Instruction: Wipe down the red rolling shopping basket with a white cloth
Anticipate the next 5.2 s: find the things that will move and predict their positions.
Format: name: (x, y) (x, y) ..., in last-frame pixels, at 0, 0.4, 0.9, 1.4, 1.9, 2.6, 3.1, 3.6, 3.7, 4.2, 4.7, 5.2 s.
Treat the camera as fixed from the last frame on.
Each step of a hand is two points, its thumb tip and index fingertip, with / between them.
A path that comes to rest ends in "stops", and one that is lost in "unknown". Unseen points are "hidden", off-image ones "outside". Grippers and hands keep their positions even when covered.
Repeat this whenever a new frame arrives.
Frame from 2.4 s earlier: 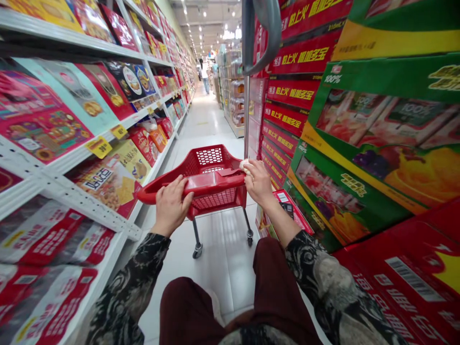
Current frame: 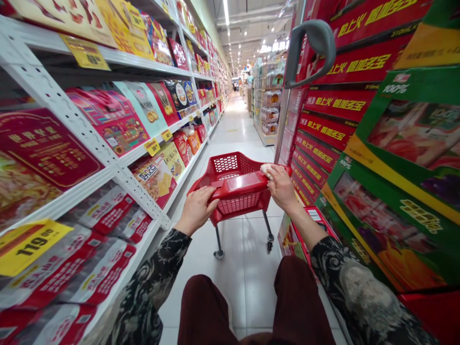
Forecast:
red rolling shopping basket: (236, 188) (236, 187) (235, 185) (238, 186) (237, 189) (234, 195) stops
white cloth: (265, 170) (246, 174) (258, 170) (261, 180) (265, 183) (256, 185) (256, 188) (251, 187) (250, 187) (256, 196) (246, 196) (208, 201)
left hand: (217, 199)/(216, 189) (231, 200)/(226, 193) (242, 207)/(240, 192) (257, 207)/(249, 188) (251, 211)/(245, 189) (247, 213)/(246, 193) (246, 217)/(245, 197) (237, 212)/(237, 196) (240, 206)/(242, 191) (250, 199)/(253, 190) (246, 204)/(246, 190) (204, 210)/(207, 197)
right hand: (273, 181)/(266, 169) (253, 183)/(244, 173) (265, 178)/(257, 170) (270, 188)/(260, 180) (263, 196)/(258, 185) (257, 198)/(250, 188) (253, 202)/(247, 192) (248, 205)/(245, 188) (246, 203)/(244, 185) (263, 200)/(261, 185) (251, 205)/(247, 191) (251, 206)/(247, 196)

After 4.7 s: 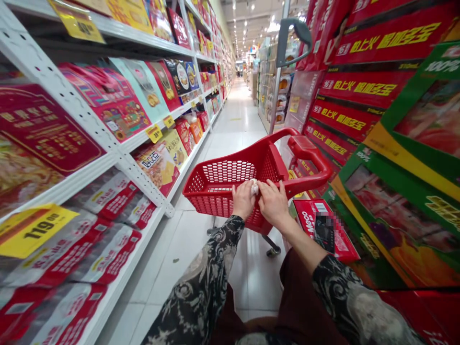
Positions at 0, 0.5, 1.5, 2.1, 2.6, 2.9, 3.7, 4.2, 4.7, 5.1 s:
red rolling shopping basket: (244, 185) (244, 188) (247, 185) (247, 184) (246, 186) (246, 188) (241, 194) stops
white cloth: (254, 187) (215, 191) (235, 187) (276, 181) (283, 182) (277, 203) (272, 190) (265, 192) (259, 199) (251, 218)
left hand: (255, 195)/(255, 181) (211, 200)/(213, 187) (233, 195)/(235, 182) (271, 191)/(275, 176) (276, 196)/(283, 181) (272, 212)/(275, 196) (246, 231)/(245, 215) (239, 240)/(241, 225) unknown
right hand: (261, 196)/(257, 182) (261, 198)/(257, 187) (285, 192)/(283, 176) (293, 194)/(292, 178) (291, 205)/(287, 186) (279, 217)/(279, 199) (281, 205)/(269, 195) (274, 207)/(262, 200) (270, 211)/(258, 206) (260, 223)/(250, 220)

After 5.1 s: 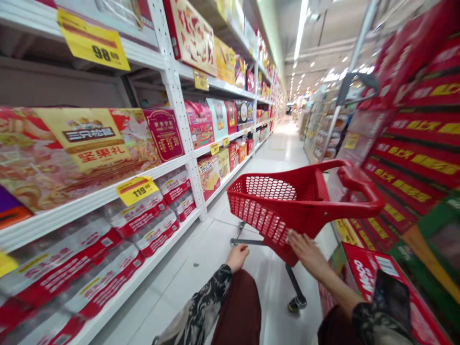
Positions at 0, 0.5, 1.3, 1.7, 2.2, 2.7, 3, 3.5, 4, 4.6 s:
white cloth: (290, 237) (324, 197) (308, 213) (296, 231) (296, 236) (299, 235) (311, 204) (295, 218) (281, 231) (282, 231)
left hand: (247, 249)/(249, 246) (277, 217)/(276, 209) (282, 241)/(281, 221) (281, 248)/(283, 228) (282, 252)/(284, 232) (287, 249)/(290, 228) (286, 247)/(288, 227) (281, 247)/(283, 228) (272, 247)/(273, 228) (272, 248)/(273, 228)
right hand: (300, 245)/(289, 239) (334, 215)/(319, 203) (316, 228)/(304, 221) (305, 245)/(296, 240) (304, 247)/(296, 242) (306, 249)/(297, 243) (315, 223)/(305, 214) (298, 232)/(292, 226) (283, 240)/(278, 235) (283, 240)/(279, 237)

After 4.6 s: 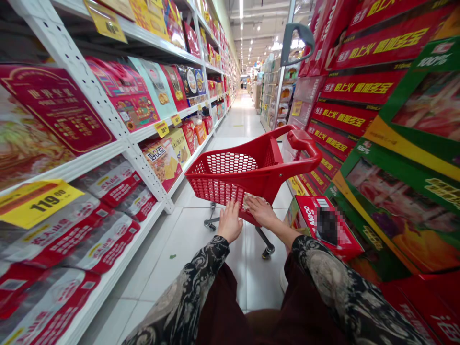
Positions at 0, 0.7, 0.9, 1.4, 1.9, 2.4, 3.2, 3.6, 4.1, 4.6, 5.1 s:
red rolling shopping basket: (246, 174) (245, 175) (244, 175) (244, 175) (245, 176) (245, 174) (245, 174) (243, 174) (250, 177) (255, 178) (254, 177)
white cloth: (247, 202) (263, 200) (281, 171) (264, 195) (251, 200) (241, 190) (244, 202) (260, 182) (266, 186) (241, 197) (228, 190)
right hand: (249, 210)/(245, 208) (272, 207)/(263, 205) (285, 188)/(275, 182) (272, 203)/(263, 201) (256, 208)/(251, 206) (245, 200)/(239, 198) (248, 210)/(245, 209) (268, 190)/(260, 187) (273, 193)/(265, 190) (242, 207)/(236, 205) (233, 201)/(228, 200)

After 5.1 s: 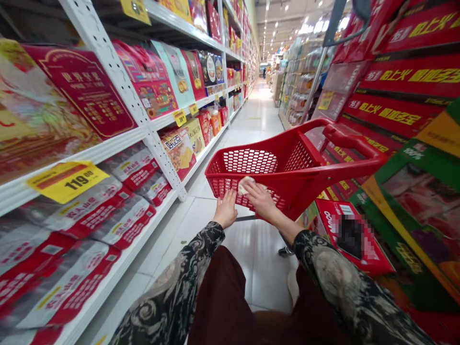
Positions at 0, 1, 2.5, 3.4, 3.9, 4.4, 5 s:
white cloth: (245, 185) (265, 156) (215, 200) (232, 194) (247, 180) (252, 197) (263, 201)
left hand: (234, 210)/(236, 191) (229, 178)/(233, 165) (205, 215)/(205, 198) (225, 217)/(226, 198) (236, 215)/(236, 196) (243, 214)/(244, 195) (251, 216)/(252, 196)
right hand: (250, 198)/(244, 195) (274, 165)/(264, 156) (220, 206)/(216, 206) (237, 203)/(232, 202) (252, 195)/(245, 190) (258, 205)/(252, 201) (268, 208)/(262, 204)

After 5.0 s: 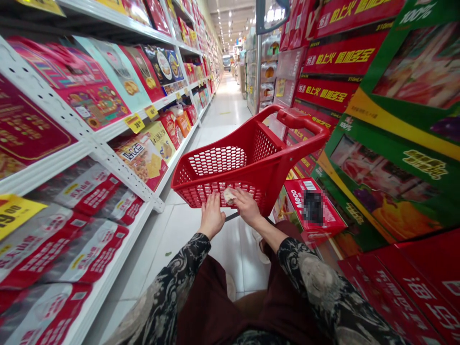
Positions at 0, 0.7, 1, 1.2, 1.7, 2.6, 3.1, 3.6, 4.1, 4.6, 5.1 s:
red rolling shopping basket: (237, 170) (240, 168) (242, 169) (240, 170) (240, 168) (239, 169) (236, 167) (235, 164) (238, 157) stops
white cloth: (229, 195) (246, 183) (248, 199) (248, 204) (257, 189) (263, 159) (281, 141) (243, 157) (257, 153) (265, 149) (241, 159)
left hand: (221, 212)/(219, 192) (234, 210)/(233, 191) (240, 214)/(240, 194) (244, 214)/(244, 194) (250, 207)/(251, 187) (241, 202)/(242, 182) (224, 190)/(223, 171) (221, 188)/(221, 171) (248, 166)/(249, 147) (261, 157)/(264, 142) (243, 163)/(246, 155)
right hand: (235, 201)/(229, 198) (251, 194)/(245, 193) (253, 205)/(247, 205) (255, 205)/(249, 205) (266, 195)/(258, 194) (268, 171)/(259, 162) (286, 156)/(276, 145) (251, 168)/(241, 159) (264, 154)/(266, 137) unknown

